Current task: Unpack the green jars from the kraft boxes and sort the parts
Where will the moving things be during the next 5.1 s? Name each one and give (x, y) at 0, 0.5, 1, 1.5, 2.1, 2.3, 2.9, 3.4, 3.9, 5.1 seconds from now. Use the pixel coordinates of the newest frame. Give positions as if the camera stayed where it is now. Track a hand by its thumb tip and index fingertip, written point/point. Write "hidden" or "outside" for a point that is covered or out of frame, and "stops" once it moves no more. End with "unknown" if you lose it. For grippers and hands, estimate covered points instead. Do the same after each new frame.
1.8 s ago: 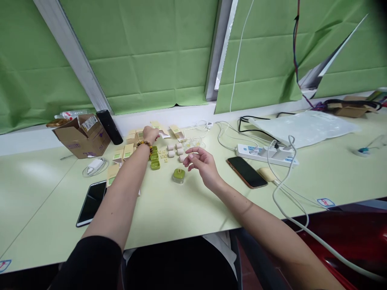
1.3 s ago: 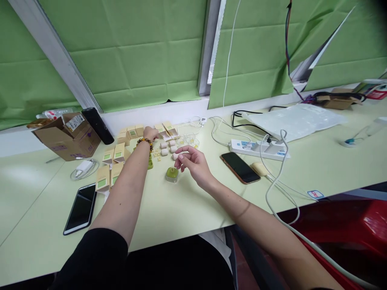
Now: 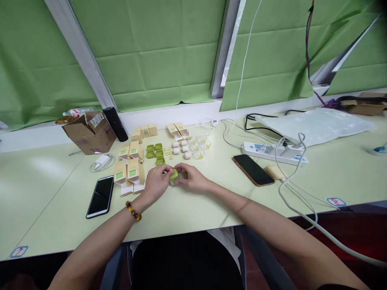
green jar lid: (174, 174) (164, 165) (164, 166) (164, 165) (161, 162) (161, 163) (163, 163) (166, 168) (170, 175) (172, 171)
clear jar base: (175, 180) (176, 173) (180, 170) (176, 170) (174, 169) (195, 148) (209, 152) stops
white jar insert: hidden (169, 166) (169, 167) (169, 166) (166, 163) (166, 164) (167, 165) (172, 168) (175, 176) (177, 172)
left hand: (173, 171)/(175, 173) (164, 158)/(161, 163) (164, 158)/(161, 162) (163, 158)/(160, 162) (159, 156)/(157, 161) (160, 156)/(157, 161) (161, 157)/(159, 162) (167, 166)/(165, 166) (174, 172)/(172, 173) (175, 174)/(178, 164)
right hand: (174, 183)/(174, 172) (179, 178)/(176, 166) (190, 173)/(180, 164) (192, 170)/(182, 167) (183, 169)/(180, 171) (199, 152)/(195, 152) (208, 154)/(212, 154) (184, 167)/(179, 161) (179, 179)/(171, 174) (180, 173)/(173, 167)

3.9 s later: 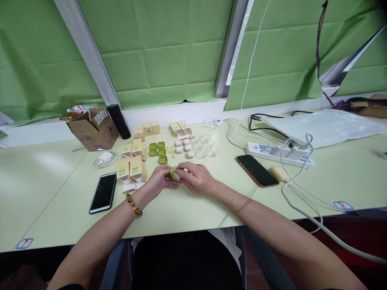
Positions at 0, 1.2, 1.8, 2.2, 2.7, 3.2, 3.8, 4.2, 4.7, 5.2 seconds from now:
green jar lid: (173, 173) (175, 169) (174, 168) (173, 169) (175, 167) (173, 166) (172, 167) (174, 165) (179, 165) (179, 166)
white jar insert: (178, 174) (180, 170) (178, 170) (178, 170) (179, 167) (185, 151) (180, 155) stops
left hand: (176, 170)/(175, 171) (178, 172)/(181, 162) (176, 172)/(181, 162) (174, 173)/(181, 163) (178, 174)/(179, 162) (175, 170)/(173, 162) (175, 172)/(173, 163) (177, 171)/(173, 160) (177, 167)/(174, 159) (177, 168)/(173, 168)
right hand: (181, 177)/(174, 172) (182, 171)/(176, 165) (180, 172)/(175, 168) (181, 172)/(175, 168) (181, 170)/(174, 162) (185, 154)/(183, 150) (184, 157)/(180, 153) (185, 166)/(179, 153) (177, 171)/(176, 159) (176, 173)/(176, 161)

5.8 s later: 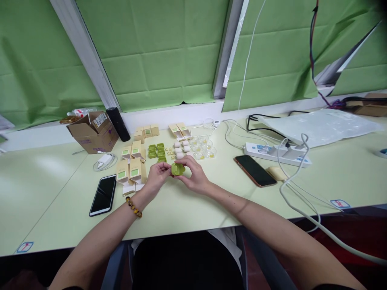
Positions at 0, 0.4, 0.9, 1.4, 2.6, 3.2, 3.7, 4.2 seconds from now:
green jar lid: (177, 169) (177, 169) (176, 168) (175, 169) (173, 174) (172, 175) (160, 164) (152, 161)
left hand: (178, 170)/(173, 170) (178, 170)/(173, 169) (177, 173)/(175, 159) (175, 176)/(176, 165) (173, 179)/(175, 173) (170, 181)/(170, 186) (157, 166)/(157, 170) (147, 163)/(149, 168)
right hand: (174, 176)/(175, 164) (174, 175)/(175, 163) (176, 173)/(175, 165) (180, 170)/(175, 170) (181, 161)/(180, 162) (171, 157)/(169, 158) (174, 151)/(172, 151) (178, 182)/(178, 186)

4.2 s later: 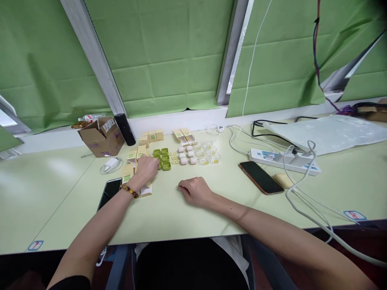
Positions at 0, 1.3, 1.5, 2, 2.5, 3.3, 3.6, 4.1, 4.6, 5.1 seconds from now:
kraft box with green label: (160, 135) (160, 135) (160, 135) (160, 135) (161, 135) (181, 148) (182, 179) stops
left hand: (152, 167)/(154, 172) (163, 172)/(162, 179) (159, 159)/(157, 165) (154, 140)/(153, 134) (161, 140)/(159, 134) (178, 151)/(176, 139) (179, 182)/(182, 172) (174, 186)/(176, 165) (164, 179)/(169, 169) (170, 181)/(173, 168)
right hand: (182, 187)/(182, 191) (181, 189)/(180, 190) (181, 189)/(180, 190) (181, 189)/(179, 190) (181, 190)/(178, 190) (196, 164)/(193, 167) (197, 162)/(195, 165) (187, 187)/(185, 171) (199, 175)/(190, 164) (195, 180)/(186, 168)

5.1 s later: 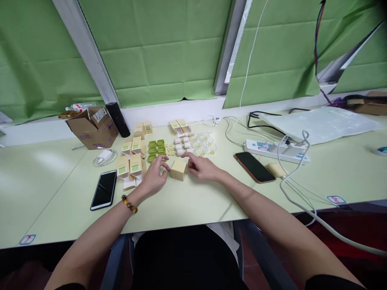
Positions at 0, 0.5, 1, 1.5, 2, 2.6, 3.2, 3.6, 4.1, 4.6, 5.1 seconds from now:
kraft box with green label: (178, 169) (178, 168) (179, 170) (180, 170) (180, 166) (176, 165) (173, 168) (171, 166) (157, 152) (166, 153) (179, 159)
green-lidded clear jar: hidden hidden hidden hidden hidden (178, 165) (180, 164) (181, 163) (188, 160) (182, 171) (182, 171)
left hand: (166, 173)/(169, 159) (179, 177)/(176, 165) (173, 176)/(178, 168) (175, 176)/(177, 170) (177, 175)/(178, 166) (174, 173)/(178, 156) (171, 172)/(181, 159) (169, 170)/(178, 158) (161, 159)/(158, 143) (161, 155)/(161, 149) (168, 161)/(170, 156)
right hand: (191, 171)/(182, 159) (186, 166)/(181, 156) (185, 175)/(175, 158) (188, 172)/(182, 154) (194, 156)/(191, 147) (189, 164)/(178, 161) (182, 166)/(183, 169) (183, 160)/(186, 162) (189, 155)/(193, 156) (184, 166)/(183, 165) (182, 163)/(177, 159)

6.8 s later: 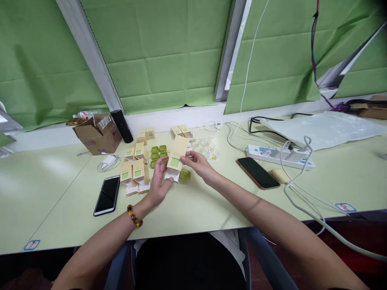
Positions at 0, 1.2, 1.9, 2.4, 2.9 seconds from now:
kraft box with green label: (177, 157) (177, 163) (175, 162) (161, 144) (161, 132)
left hand: (175, 177)/(168, 158) (182, 179)/(172, 161) (174, 169)/(170, 163) (161, 149)/(157, 151) (164, 130)/(163, 133)
right hand: (179, 158)/(183, 159) (177, 165)/(185, 159) (181, 166)/(184, 167) (187, 158)/(188, 154) (195, 163)/(193, 159)

